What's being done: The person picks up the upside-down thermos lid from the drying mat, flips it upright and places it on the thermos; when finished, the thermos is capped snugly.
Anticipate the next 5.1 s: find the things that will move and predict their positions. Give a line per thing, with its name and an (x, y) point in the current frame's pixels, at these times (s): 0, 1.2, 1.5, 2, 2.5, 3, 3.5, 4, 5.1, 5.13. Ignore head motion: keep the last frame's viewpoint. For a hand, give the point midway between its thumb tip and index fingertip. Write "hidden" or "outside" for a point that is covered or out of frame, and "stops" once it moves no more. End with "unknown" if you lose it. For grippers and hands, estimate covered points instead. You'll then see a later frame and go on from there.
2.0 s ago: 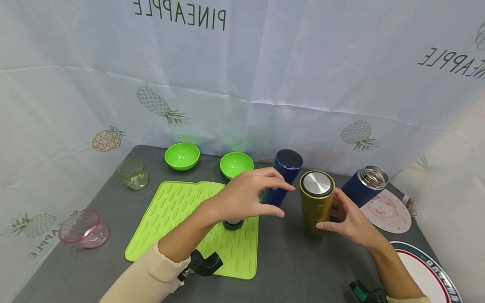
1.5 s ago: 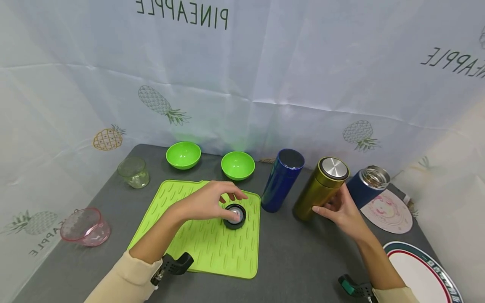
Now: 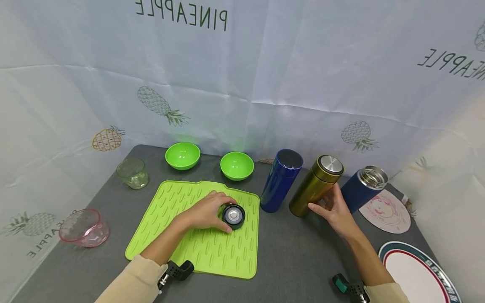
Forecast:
navy thermos lid: (233, 216) (265, 201) (269, 206) (274, 204) (272, 203) (272, 201) (275, 199) (277, 201) (267, 202) (267, 202)
left hand: (234, 221) (267, 206) (272, 211) (272, 204) (267, 201) (265, 201) (269, 203) (272, 209) (267, 212) (266, 212)
right hand: (319, 190) (296, 207) (282, 210) (284, 211) (284, 209) (282, 203) (284, 207) (285, 211) (390, 190) (389, 190)

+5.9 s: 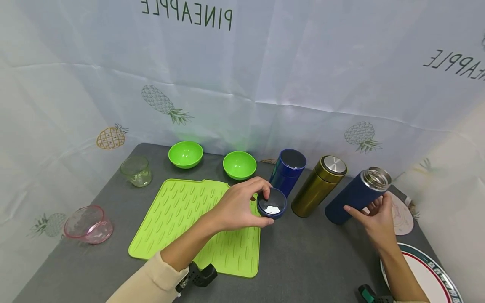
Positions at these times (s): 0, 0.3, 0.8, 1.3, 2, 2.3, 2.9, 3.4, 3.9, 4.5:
navy thermos lid: (272, 204) (272, 201) (293, 193) (319, 202) (320, 206) (318, 204) (317, 206) (314, 210) (311, 212) (315, 209)
matte navy thermos body: (355, 197) (355, 202) (343, 219) (332, 230) (331, 229) (330, 229) (330, 229) (329, 229) (328, 228) (332, 228)
left hand: (269, 214) (269, 211) (293, 205) (320, 211) (322, 215) (321, 214) (324, 216) (324, 217) (325, 219) (330, 217)
right hand: (364, 198) (364, 202) (349, 217) (334, 225) (331, 223) (331, 224) stops

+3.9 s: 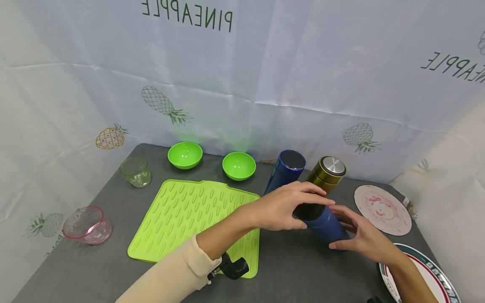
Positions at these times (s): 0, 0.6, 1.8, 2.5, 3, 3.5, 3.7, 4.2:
navy thermos lid: (310, 212) (314, 209) (315, 209) (316, 208) (317, 213) (316, 211) (321, 209) (367, 186)
matte navy thermos body: (327, 228) (331, 228) (332, 228) (332, 227) (331, 229) (331, 228) (333, 229) (352, 210)
left hand: (324, 220) (329, 217) (330, 217) (330, 217) (328, 224) (329, 221) (327, 216) (296, 216)
right hand: (328, 228) (330, 228) (330, 227) (330, 228) (330, 229) (330, 228) (334, 227) (356, 208)

